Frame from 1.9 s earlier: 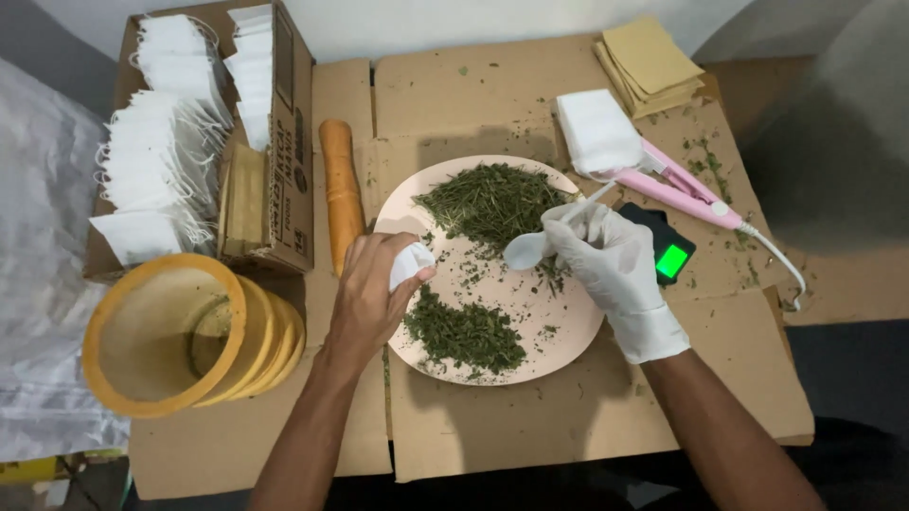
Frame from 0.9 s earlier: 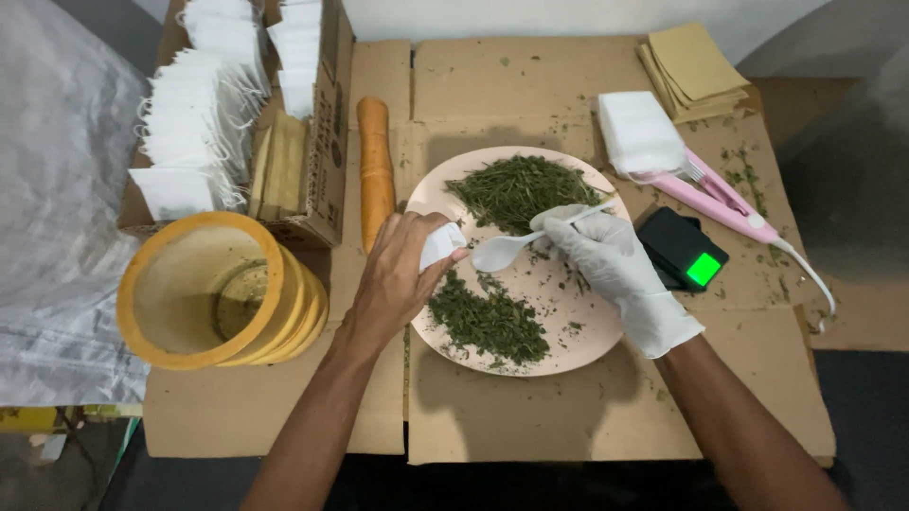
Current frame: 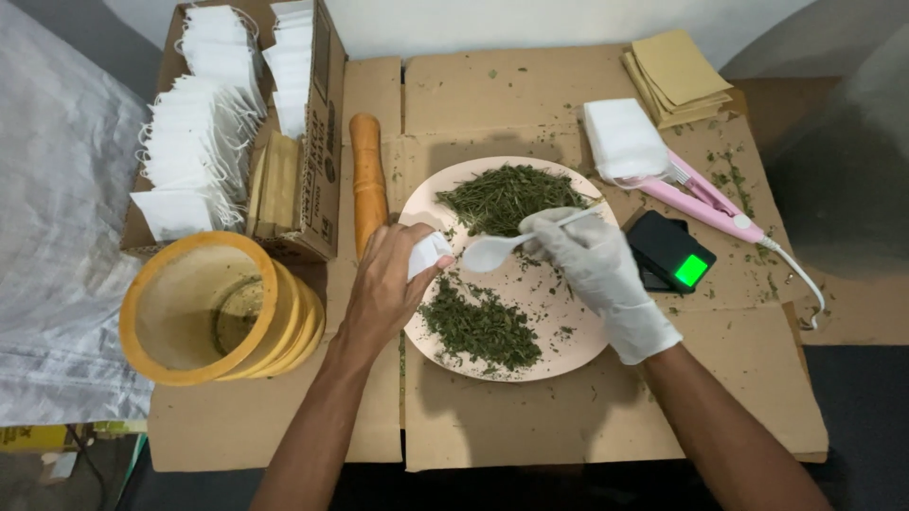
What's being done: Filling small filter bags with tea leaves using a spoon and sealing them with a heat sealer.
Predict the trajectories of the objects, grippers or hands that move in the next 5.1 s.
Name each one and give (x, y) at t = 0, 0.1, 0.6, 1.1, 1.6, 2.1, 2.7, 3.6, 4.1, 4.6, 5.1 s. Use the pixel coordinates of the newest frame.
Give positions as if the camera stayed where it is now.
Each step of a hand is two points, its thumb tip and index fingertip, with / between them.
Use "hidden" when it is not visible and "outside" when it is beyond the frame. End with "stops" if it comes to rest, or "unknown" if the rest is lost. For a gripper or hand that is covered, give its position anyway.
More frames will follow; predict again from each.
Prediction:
white plastic spoon: (514, 241) (513, 246) (521, 237) (508, 242) (500, 274) (524, 251) (503, 231) (462, 252) (517, 223) (540, 266) (527, 262)
left hand: (447, 256)/(432, 235) (449, 256)/(433, 235) (448, 257)/(431, 236) (443, 257)/(427, 236) (442, 256)/(426, 234) (450, 265)/(433, 235) (461, 278)/(439, 235) (455, 272)/(438, 227) (445, 266)/(418, 217) (446, 267)/(431, 227) (454, 272)/(439, 228)
right hand: (536, 226)/(528, 225) (531, 231)/(522, 231) (540, 224)/(529, 228) (524, 232)/(519, 231) (512, 258)/(510, 262) (546, 227)/(536, 234) (530, 210)/(521, 218) (464, 246)/(453, 234) (530, 200)/(523, 206) (548, 241)/(546, 252) (545, 234)/(531, 249)

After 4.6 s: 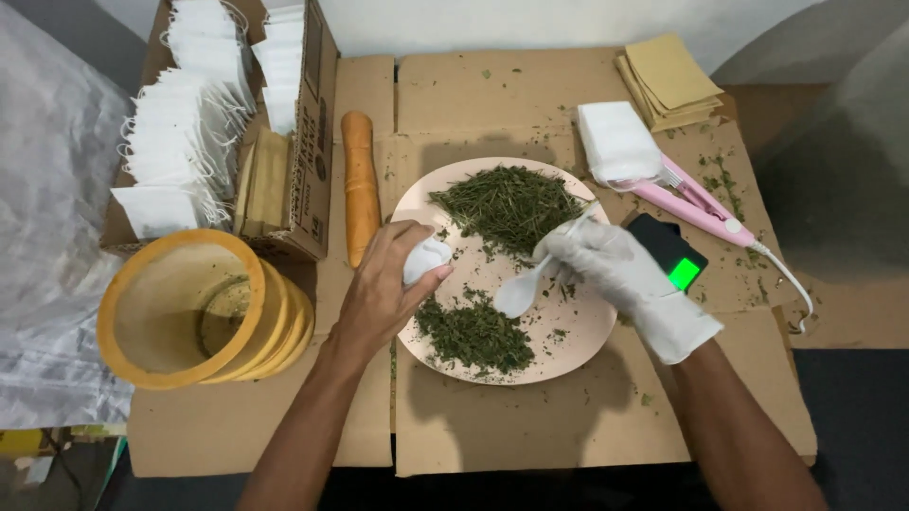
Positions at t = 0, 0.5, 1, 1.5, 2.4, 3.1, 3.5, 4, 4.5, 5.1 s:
white plastic spoon: (538, 268) (525, 264) (533, 241) (516, 234) (505, 238) (515, 283) (530, 268) (527, 229) (480, 246) (551, 252)
left hand: (445, 268)/(430, 228) (453, 273)/(439, 229) (458, 279)/(447, 230) (468, 290)/(450, 235) (460, 275)/(449, 227) (458, 276)/(438, 224) (466, 285)/(447, 227) (469, 288)/(452, 234) (465, 284)/(450, 234) (457, 279)/(442, 232)
right hand: (547, 243)/(544, 254) (543, 236)/(529, 251) (565, 215)/(550, 228) (538, 210)/(527, 221) (520, 236)/(516, 232) (533, 260)/(524, 269) (548, 236)/(541, 246) (551, 200)/(543, 210) (483, 251)/(479, 240) (559, 225)/(548, 240)

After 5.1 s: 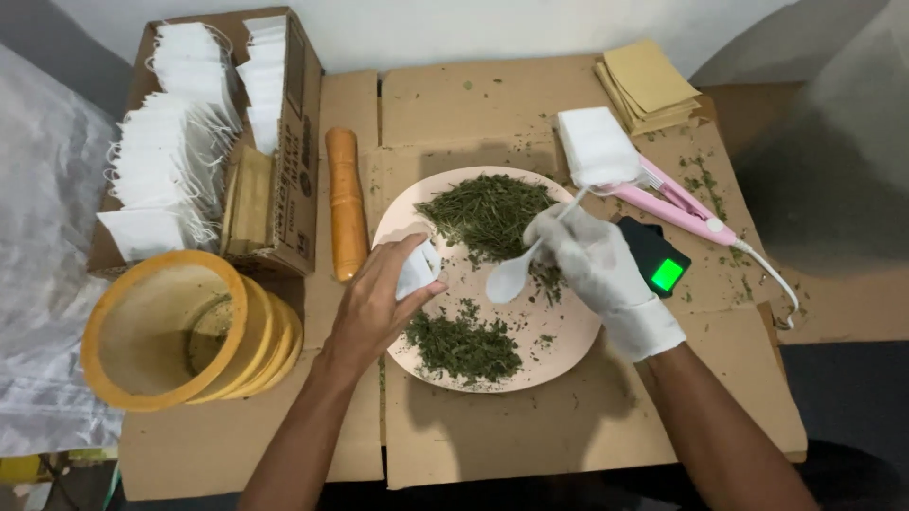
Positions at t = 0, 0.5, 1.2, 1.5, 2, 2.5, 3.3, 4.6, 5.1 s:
white plastic spoon: (530, 253) (532, 288) (513, 271) (516, 232) (444, 251) (518, 260) (526, 285) (528, 284) (537, 279)
right hand: (536, 225)/(527, 241) (531, 252)/(533, 267) (524, 234)/(517, 260) (543, 198)/(525, 217) (452, 244)/(439, 239) (531, 232)/(524, 248) (532, 250)/(524, 267) (533, 241)/(528, 257) (549, 234)/(541, 246)

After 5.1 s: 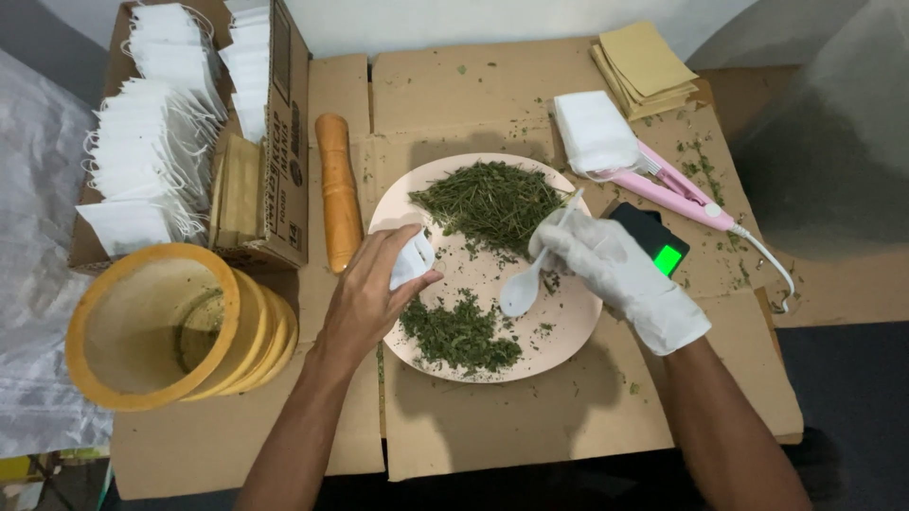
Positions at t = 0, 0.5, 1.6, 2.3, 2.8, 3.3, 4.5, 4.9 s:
white plastic spoon: (537, 265) (543, 242) (507, 264) (480, 224) (450, 239) (489, 262) (519, 223) (486, 223)
right hand: (549, 220)/(540, 232) (554, 215)/(545, 228) (527, 227)/(514, 251) (494, 189)/(485, 210) (473, 226)/(454, 214) (509, 233)/(500, 250) (552, 192)/(534, 201) (504, 195)/(492, 212)

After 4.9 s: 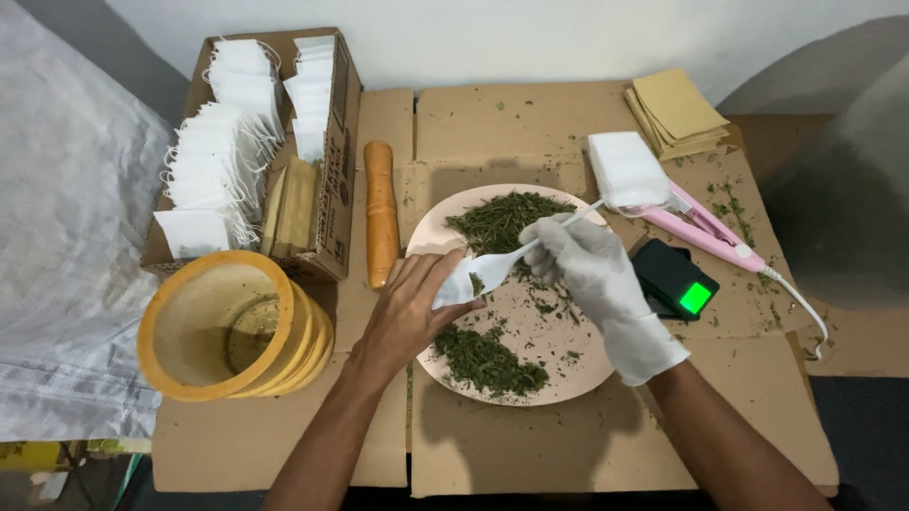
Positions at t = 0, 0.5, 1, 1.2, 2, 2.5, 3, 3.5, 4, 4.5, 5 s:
white plastic spoon: (521, 251) (487, 263) (520, 274) (520, 277) (530, 299) (557, 296) (523, 302) (546, 268) (522, 262) (478, 277) (519, 276)
right hand: (540, 226)/(527, 241) (514, 257)/(496, 256) (536, 246)/(530, 263) (536, 252)/(527, 262) (546, 277)/(538, 285) (557, 261)/(554, 276) (536, 269)/(532, 285) (568, 235)/(554, 251) (548, 238)/(532, 256) (484, 283)/(477, 271) (537, 261)/(525, 265)

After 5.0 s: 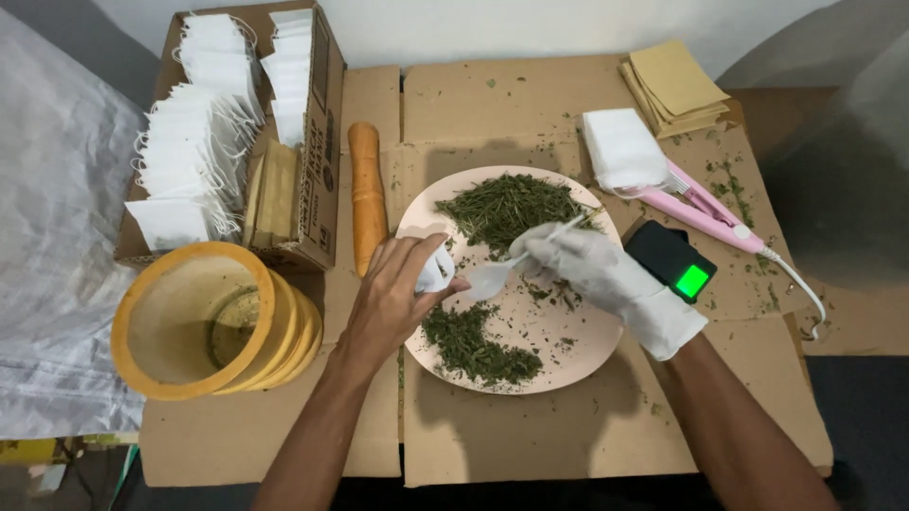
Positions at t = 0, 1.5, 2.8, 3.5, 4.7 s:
white plastic spoon: (513, 263) (520, 250) (558, 311) (550, 304) (519, 295)
right hand: (531, 246)/(519, 251) (554, 223)/(530, 237) (567, 273)/(557, 280) (564, 264)/(555, 277) (535, 262)/(529, 278)

